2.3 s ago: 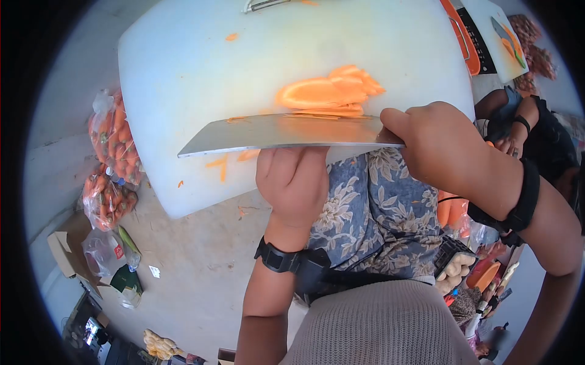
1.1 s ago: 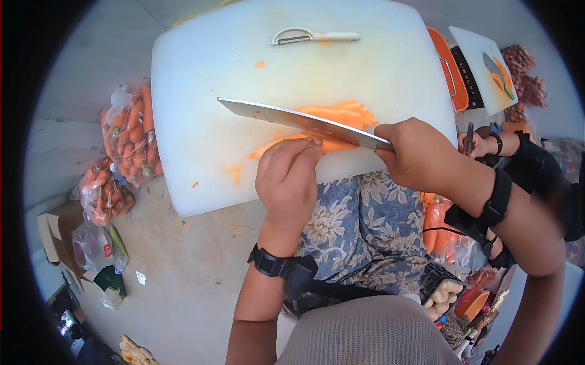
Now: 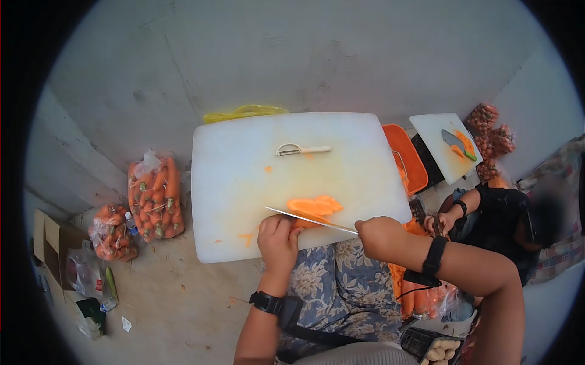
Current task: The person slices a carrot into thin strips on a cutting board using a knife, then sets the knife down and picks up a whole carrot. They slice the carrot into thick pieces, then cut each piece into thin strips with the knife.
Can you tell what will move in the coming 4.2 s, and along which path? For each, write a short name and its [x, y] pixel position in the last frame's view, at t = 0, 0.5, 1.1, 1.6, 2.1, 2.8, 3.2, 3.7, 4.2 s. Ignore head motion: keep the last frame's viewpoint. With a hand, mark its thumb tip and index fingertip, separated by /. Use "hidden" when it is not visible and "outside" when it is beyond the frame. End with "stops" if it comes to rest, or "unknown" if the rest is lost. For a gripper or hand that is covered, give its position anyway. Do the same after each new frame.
steel cleaver: [311, 220] [313, 219] [303, 221] [274, 211] [285, 221] [287, 236] [303, 245] [308, 250] [308, 252]
left hand: [299, 229]/[292, 221] [299, 227]/[294, 220] [297, 228]/[292, 221] [297, 230]/[293, 222] [295, 234]/[295, 225] [298, 242]/[300, 235] [302, 242]/[297, 232] [301, 247]/[297, 236] [303, 248]/[300, 234]
right hand: [370, 244]/[367, 237] [366, 240]/[364, 234] [360, 243]/[355, 235] [328, 234]/[323, 228] [338, 247]/[337, 238] [352, 248]/[352, 242] [378, 258]/[361, 236] [376, 256]/[365, 237] [381, 258]/[363, 237]

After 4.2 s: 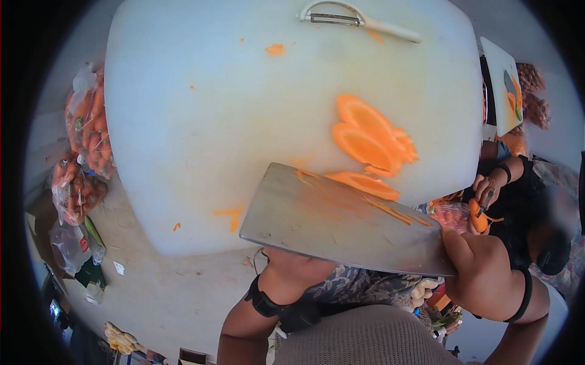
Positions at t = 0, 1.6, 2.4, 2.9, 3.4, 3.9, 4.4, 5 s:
steel cleaver: [343, 222] [292, 212] [345, 189] [314, 169] [302, 175] [323, 213] [335, 223] [331, 215]
peeled carrot piece: [356, 184] hidden hidden [292, 197] [297, 196] [354, 188] [356, 183] [360, 184]
right hand: [453, 274]/[445, 238] [414, 237]/[417, 217] [422, 238]/[425, 224] [412, 219]/[411, 206] [401, 228]/[412, 221] [422, 257]/[431, 253] [438, 260]/[447, 259] [444, 263]/[451, 255]

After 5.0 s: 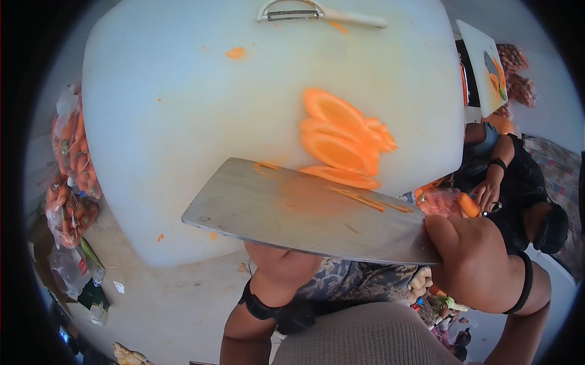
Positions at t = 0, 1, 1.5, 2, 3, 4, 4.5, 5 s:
steel cleaver: [309, 212] [269, 178] [333, 152] [295, 207] [327, 197] [247, 182] [277, 202] [313, 200]
peeled carrot piece: [335, 177] [325, 181] [319, 183] [325, 182] [332, 179] hidden hidden hidden
left hand: [328, 225]/[312, 202] [312, 206]/[320, 199] [316, 194]/[322, 194] [299, 207]/[308, 196] [306, 212]/[316, 202] [309, 211]/[318, 197] [301, 210]/[309, 200] [303, 208]/[308, 197]
right hand: [434, 250]/[440, 242] [387, 216]/[391, 208] [413, 203]/[422, 199] [416, 241]/[419, 236] [433, 245]/[441, 240] [374, 211]/[379, 201] [406, 241]/[410, 236] [427, 248]/[425, 239]

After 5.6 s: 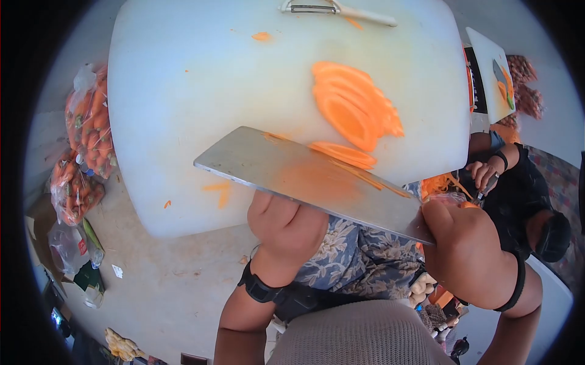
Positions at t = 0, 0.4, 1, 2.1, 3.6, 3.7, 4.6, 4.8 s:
steel cleaver: [313, 182] [267, 140] [300, 168] [310, 175] [306, 171] [309, 170] [229, 140] [234, 145]
left hand: [314, 188]/[324, 177] [318, 185]/[327, 170] [308, 185]/[316, 174] [312, 191]/[319, 176] [302, 187]/[306, 175] [303, 190]/[308, 177] [302, 185]/[311, 171] [299, 183]/[306, 169]
right hand: [423, 231]/[435, 228] [381, 191]/[383, 181] [411, 220]/[416, 218] [420, 227]/[433, 223] [420, 226]/[421, 217] [425, 228]/[424, 218] [359, 183]/[357, 174] [360, 181]/[364, 175]

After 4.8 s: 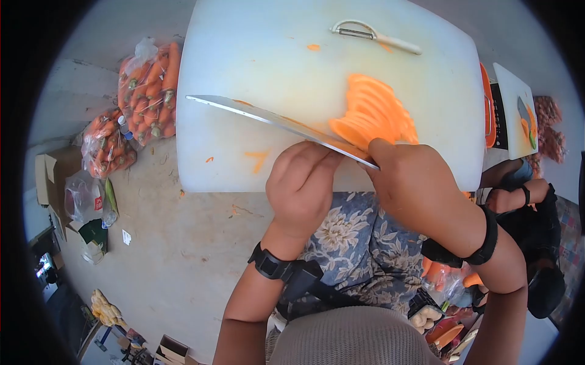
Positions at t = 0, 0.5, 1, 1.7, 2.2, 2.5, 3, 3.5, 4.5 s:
steel cleaver: [283, 124] [310, 151] [334, 165] [286, 125] [317, 138] [317, 154] [314, 171] [281, 149] [316, 146]
left hand: [329, 166]/[337, 153] [323, 169]/[329, 156] [328, 177]/[336, 162] [328, 168]/[333, 154] [324, 167]/[329, 153] [324, 173]/[328, 160] [324, 181]/[329, 173] [321, 171]/[326, 159] [323, 169]/[326, 161]
right hand: [380, 173]/[384, 167] [410, 206]/[414, 202] [427, 217]/[433, 212] [372, 181]/[379, 166] [400, 194]/[405, 187] [417, 210]/[416, 201] [411, 204]/[423, 200] [381, 186]/[384, 178] [401, 188]/[405, 183]

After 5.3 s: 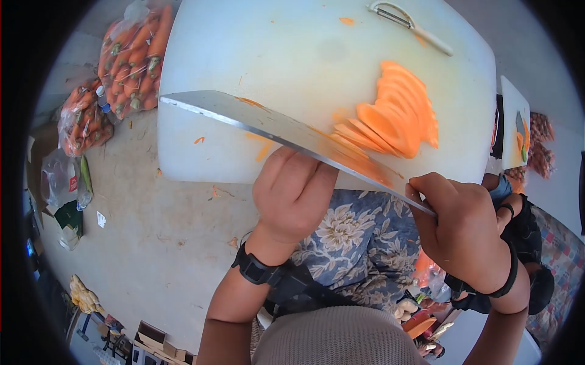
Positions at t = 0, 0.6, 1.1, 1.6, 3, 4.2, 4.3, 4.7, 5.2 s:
steel cleaver: [294, 139] [301, 146] [309, 103] [477, 129] [478, 120] [473, 117] [471, 118] [446, 124] [427, 139]
pile of carrot slices: [393, 114] [393, 114] [393, 114] [402, 111] [404, 110] [409, 132] [410, 136] [404, 136] [406, 149]
left hand: [323, 172]/[330, 155] [319, 169]/[327, 160] [333, 159]/[340, 151] [391, 188]/[396, 128] [434, 141]/[425, 109] [446, 161]/[445, 135] [443, 154]/[442, 120] [418, 185]/[435, 120] [421, 186]/[422, 122]
right hand: [419, 205]/[418, 194] [419, 206]/[417, 195] [405, 190]/[419, 192] [478, 184]/[479, 185] [472, 181]/[468, 176] [470, 178]/[469, 176] [469, 179]/[469, 179] [463, 185]/[468, 189] [458, 201]/[466, 204]

